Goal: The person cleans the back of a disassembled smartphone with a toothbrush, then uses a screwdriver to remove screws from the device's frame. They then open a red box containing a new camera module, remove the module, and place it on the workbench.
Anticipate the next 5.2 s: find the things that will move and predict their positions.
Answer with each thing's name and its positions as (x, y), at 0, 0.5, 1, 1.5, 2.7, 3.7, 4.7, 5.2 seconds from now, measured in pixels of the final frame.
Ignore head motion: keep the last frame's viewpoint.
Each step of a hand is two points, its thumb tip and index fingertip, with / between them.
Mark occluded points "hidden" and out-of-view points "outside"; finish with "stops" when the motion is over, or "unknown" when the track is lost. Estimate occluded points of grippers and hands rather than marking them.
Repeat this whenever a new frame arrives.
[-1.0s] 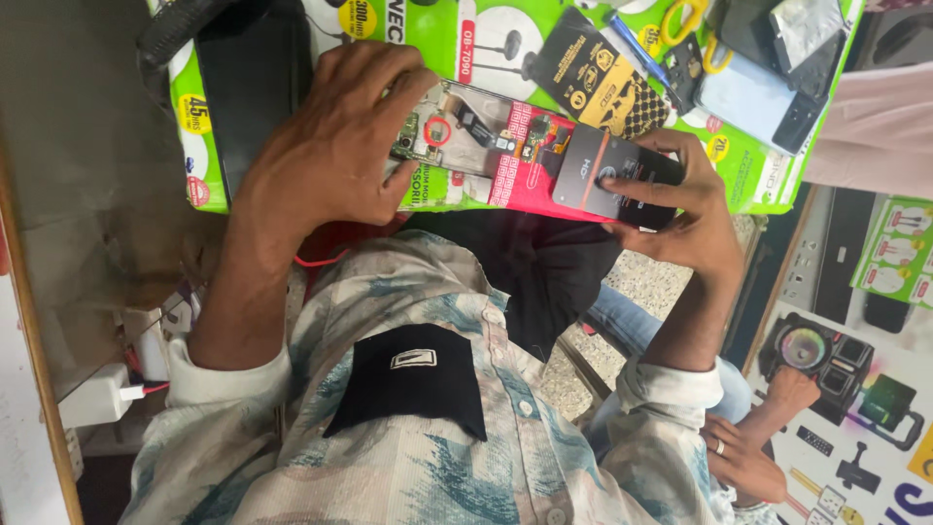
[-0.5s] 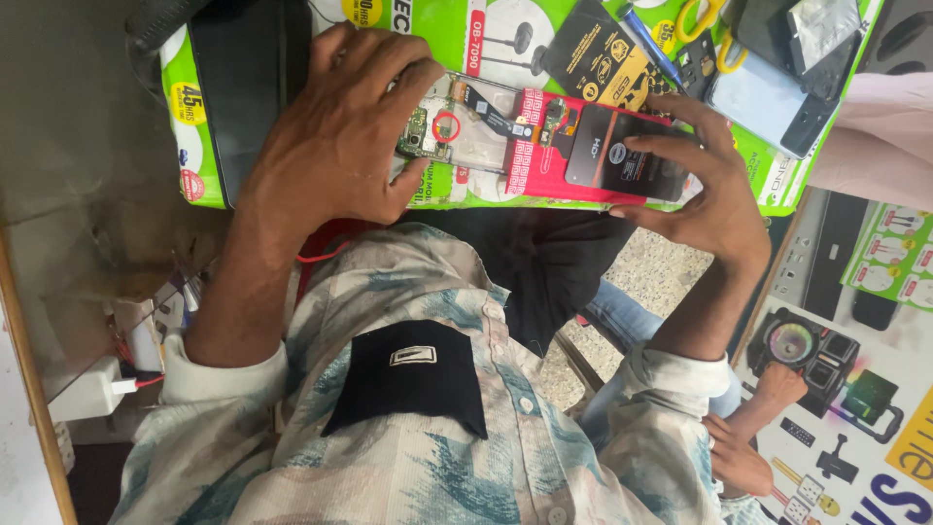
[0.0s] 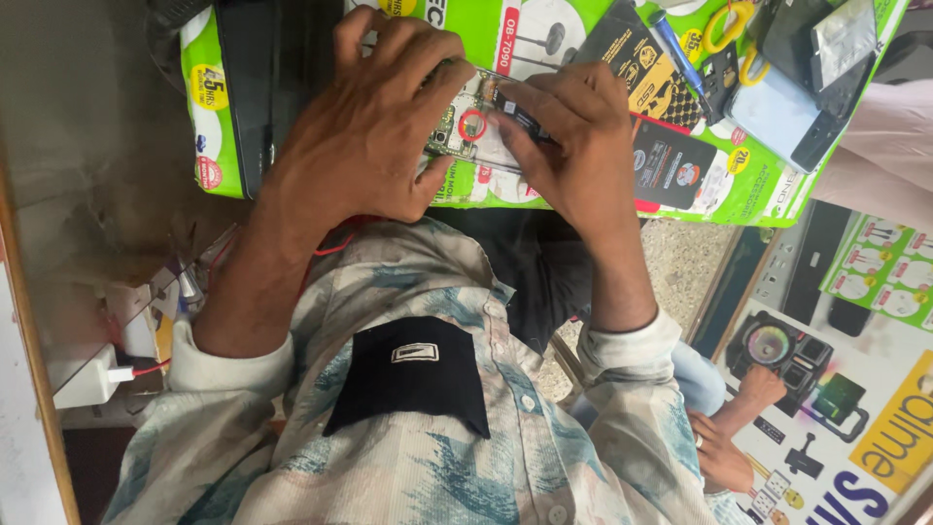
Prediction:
left hand: (446, 166)/(462, 73) (471, 167)/(487, 82) (476, 168)/(496, 95) (480, 170)/(502, 102) (473, 153)/(513, 83) (182, 115)/(128, 32) (293, 185)/(297, 175) outside
right hand: (500, 124)/(508, 86) (529, 99)/(535, 90) (525, 87)/(542, 94) (532, 91)/(548, 98) (615, 165)/(631, 166) (284, 287)/(300, 251) (470, 239)/(478, 235) (196, 273)/(190, 229)

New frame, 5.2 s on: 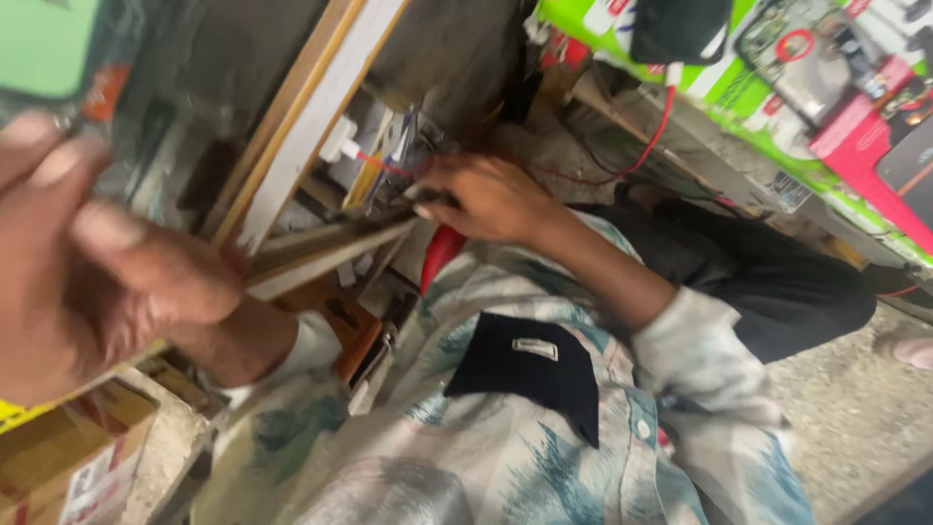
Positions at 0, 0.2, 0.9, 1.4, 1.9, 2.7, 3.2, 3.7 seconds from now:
red charging cable with white plug: hidden hidden hidden hidden hidden (776, 429) (789, 448) (829, 401)
left hand: (202, 182)/(192, 155) (178, 238)/(170, 217) (517, 260)/(520, 243) (816, 502)/(855, 497) (858, 402)/(841, 354) (863, 389)/(839, 389) (807, 414)/(785, 398) (770, 399)/(795, 388)
right hand: (420, 205)/(425, 173) (317, 189)/(330, 174) (322, 278)/(325, 244) (911, 322)/(932, 325) (894, 290)/(900, 299) outside outside (828, 415)/(795, 381)

